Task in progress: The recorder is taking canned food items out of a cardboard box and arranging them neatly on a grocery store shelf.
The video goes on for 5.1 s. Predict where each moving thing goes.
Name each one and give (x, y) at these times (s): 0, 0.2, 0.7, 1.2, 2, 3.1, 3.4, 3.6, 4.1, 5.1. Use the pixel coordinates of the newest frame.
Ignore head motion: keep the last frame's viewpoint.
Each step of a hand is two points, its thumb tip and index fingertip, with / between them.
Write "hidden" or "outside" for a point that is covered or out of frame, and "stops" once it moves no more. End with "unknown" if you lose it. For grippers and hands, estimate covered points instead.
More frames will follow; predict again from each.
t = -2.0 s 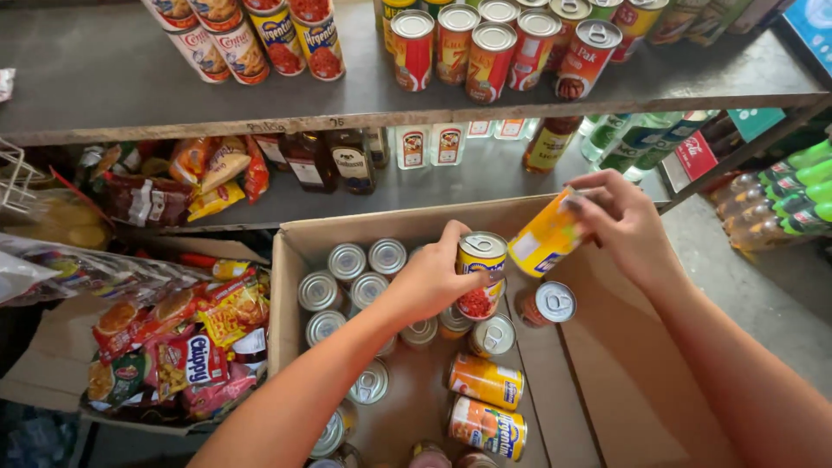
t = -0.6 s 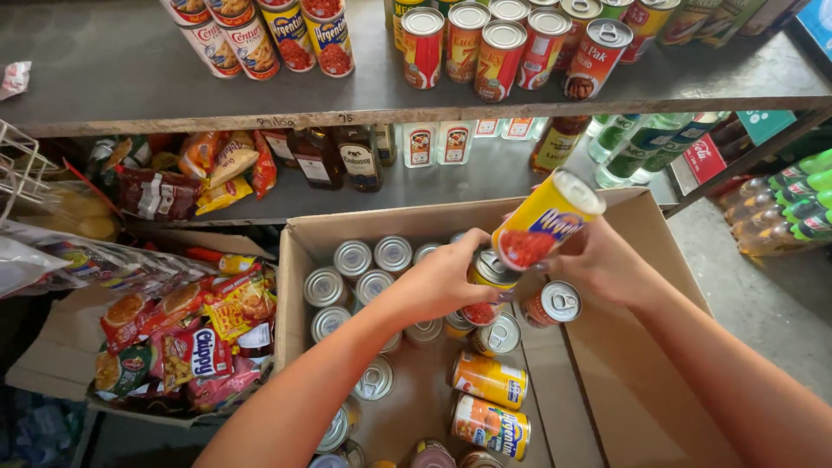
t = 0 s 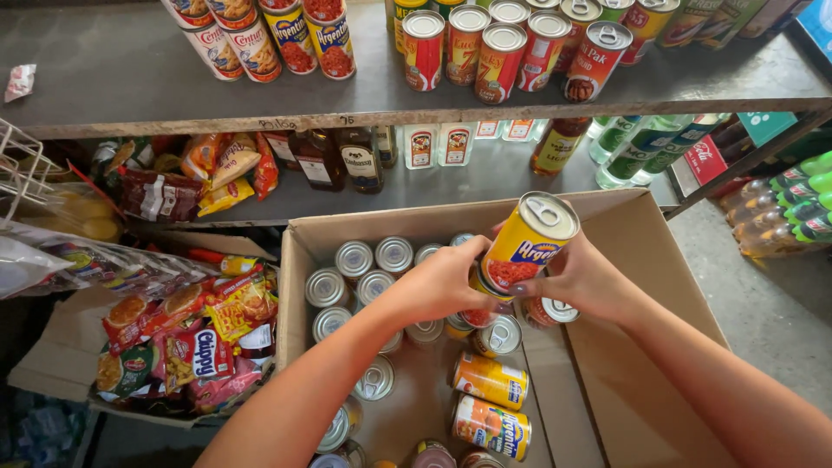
yellow Argentina corned beef can: (484, 294) (483, 302) (485, 307) (480, 305) (481, 310) (461, 247) (387, 108) (306, 67) (283, 79) (285, 77)
yellow Argentina corned beef can: (528, 244) (521, 250) (519, 253) (513, 249) (501, 262) (471, 184) (389, 24) outside outside outside
left hand: (497, 308)/(494, 259) (495, 311)/(496, 264) (494, 314)/(491, 263) (494, 314)/(489, 259) (487, 318)/(493, 257) (475, 237)/(452, 183) (401, 94)/(364, 55) (318, 35)/outside (285, 45)/(257, 16) (286, 44)/(253, 20)
right hand: (517, 293)/(518, 213) (517, 301)/(517, 212) (516, 306)/(515, 217) (509, 298)/(511, 221) (500, 328)/(488, 266) (465, 259)/(462, 209) (398, 121)/(386, 69) (336, 76)/(326, 25) (321, 28)/outside (310, 20)/(334, 10)

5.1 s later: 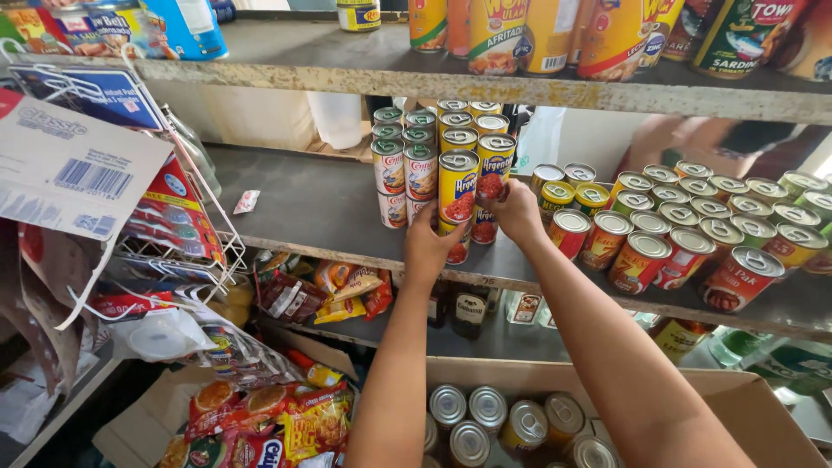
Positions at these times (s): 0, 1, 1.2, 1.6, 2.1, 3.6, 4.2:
yellow Argentina corned beef can: (455, 243) (457, 241) (454, 243) (486, 252) (522, 248) (518, 217) (519, 217)
yellow Argentina corned beef can: (458, 187) (457, 186) (455, 189) (491, 194) (530, 191) (529, 168) (526, 168)
left hand: (465, 221)/(444, 201) (465, 223)/(446, 200) (463, 225)/(446, 201) (496, 232)/(474, 207) (530, 234)/(510, 203) (512, 274)/(502, 244) (515, 275)/(503, 241)
right hand: (478, 201)/(498, 195) (479, 228)/(495, 214) (486, 241)/(506, 215) (532, 239)/(528, 208) (530, 238)/(536, 212) (506, 220)/(527, 210) (504, 220)/(529, 206)

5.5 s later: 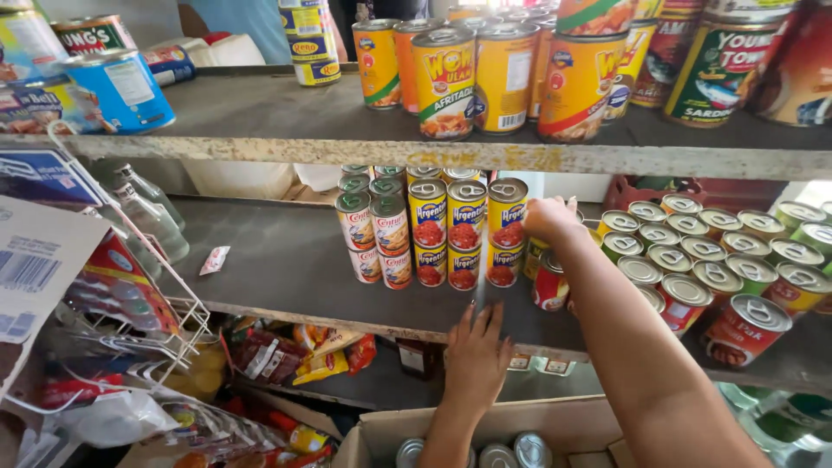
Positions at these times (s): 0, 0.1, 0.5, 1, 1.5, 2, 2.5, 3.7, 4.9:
left hand: (510, 341)/(497, 305) (510, 341)/(497, 305) (512, 340)/(496, 306) (528, 310)/(497, 264) (529, 309)/(495, 265) (529, 308)/(495, 265) (523, 311)/(493, 265) (521, 313)/(497, 269) (507, 314)/(493, 285)
right hand: (524, 223)/(530, 214) (522, 224)/(527, 215) (524, 238)/(527, 219) (495, 255)/(501, 214) (498, 247)/(516, 219) (497, 258)/(518, 219) (505, 253)/(532, 215) (491, 246)/(528, 226) (510, 294)/(520, 279)

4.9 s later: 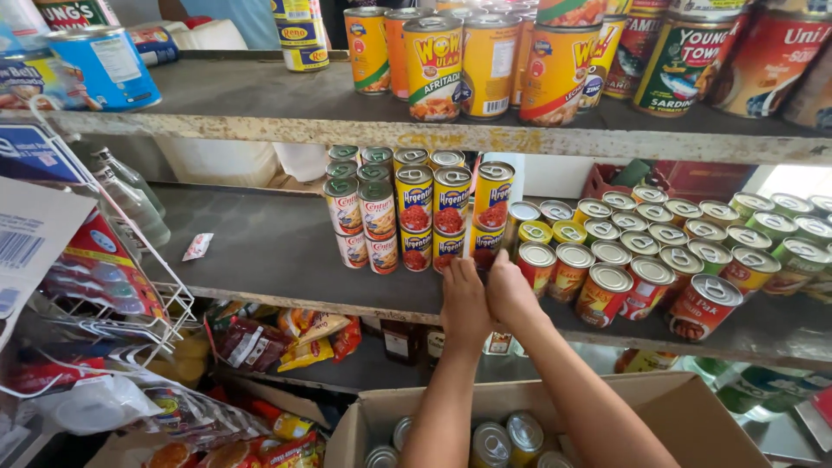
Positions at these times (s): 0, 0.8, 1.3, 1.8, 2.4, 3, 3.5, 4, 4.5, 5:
yellow Argentina corned beef can: (486, 247) (478, 233) (475, 233) (474, 232) (474, 235) (474, 228) (474, 218) (475, 214) (478, 201) (477, 201)
yellow Argentina corned beef can: (493, 196) (484, 188) (481, 187) (481, 185) (480, 187) (478, 183) stops
left hand: (486, 290)/(473, 263) (468, 275)/(463, 261) stops
right hand: (489, 274)/(499, 260) (479, 226)/(484, 224) (471, 212)/(491, 195) (470, 210)/(487, 197) (469, 218)/(487, 204) (469, 215)/(485, 199) (466, 205)/(484, 190) (467, 197)/(485, 183) stops

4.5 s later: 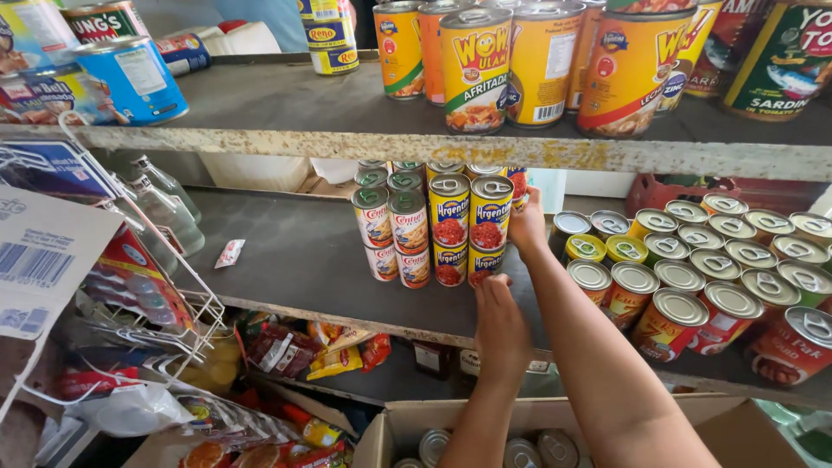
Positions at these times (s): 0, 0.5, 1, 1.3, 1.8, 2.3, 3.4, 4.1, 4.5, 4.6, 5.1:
left hand: (512, 302)/(508, 280) (510, 298)/(506, 280) (512, 300)/(508, 279) (511, 300)/(509, 280) (513, 301)/(510, 280) (511, 298)/(509, 278) outside outside outside outside outside
right hand: (503, 199)/(520, 187) (502, 201)/(521, 186) (503, 200)/(522, 182) (504, 194)/(523, 179) (500, 197)/(523, 179) (515, 204)/(537, 182) outside outside outside outside outside

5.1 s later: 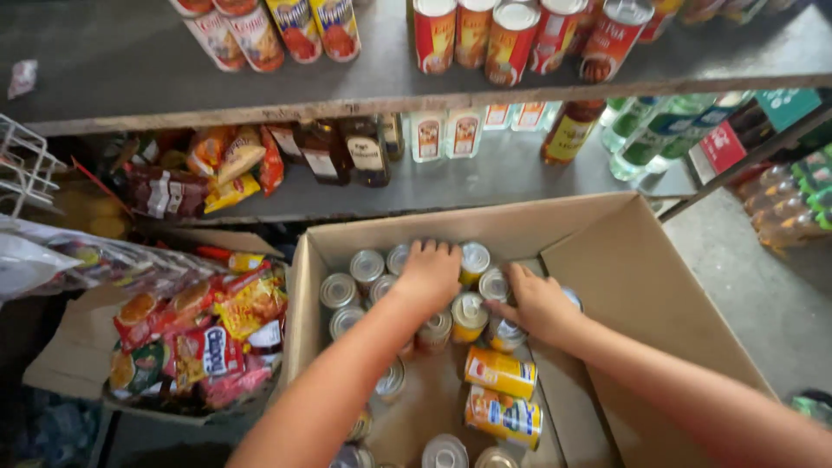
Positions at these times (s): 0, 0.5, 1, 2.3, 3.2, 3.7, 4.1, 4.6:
yellow Argentina corned beef can: (473, 263) (473, 263) (473, 263) (525, 317) (486, 244) (483, 232) (477, 216) (509, 246)
yellow Argentina meat loaf can: (494, 287) (494, 287) (502, 295) (593, 235) (521, 277) (526, 274) hidden hidden
yellow can with pull-tab lid: (468, 317) (468, 317) (468, 317) (468, 317) (468, 317) (479, 309) (540, 271) (518, 295)
left hand: (455, 284)/(452, 259) (471, 291)/(453, 256) (484, 277)/(463, 247) (508, 288)/(519, 265) (470, 238)/(469, 203) (462, 225)/(457, 190) (425, 204)/(435, 183) (463, 225)/(475, 194)
right hand: (486, 306)/(504, 273) (494, 309)/(497, 273) (493, 318)/(506, 279) (600, 217)/(610, 192) (513, 287)/(516, 252) (476, 332)/(487, 285) (530, 282)/(550, 238) (503, 304)/(513, 265)

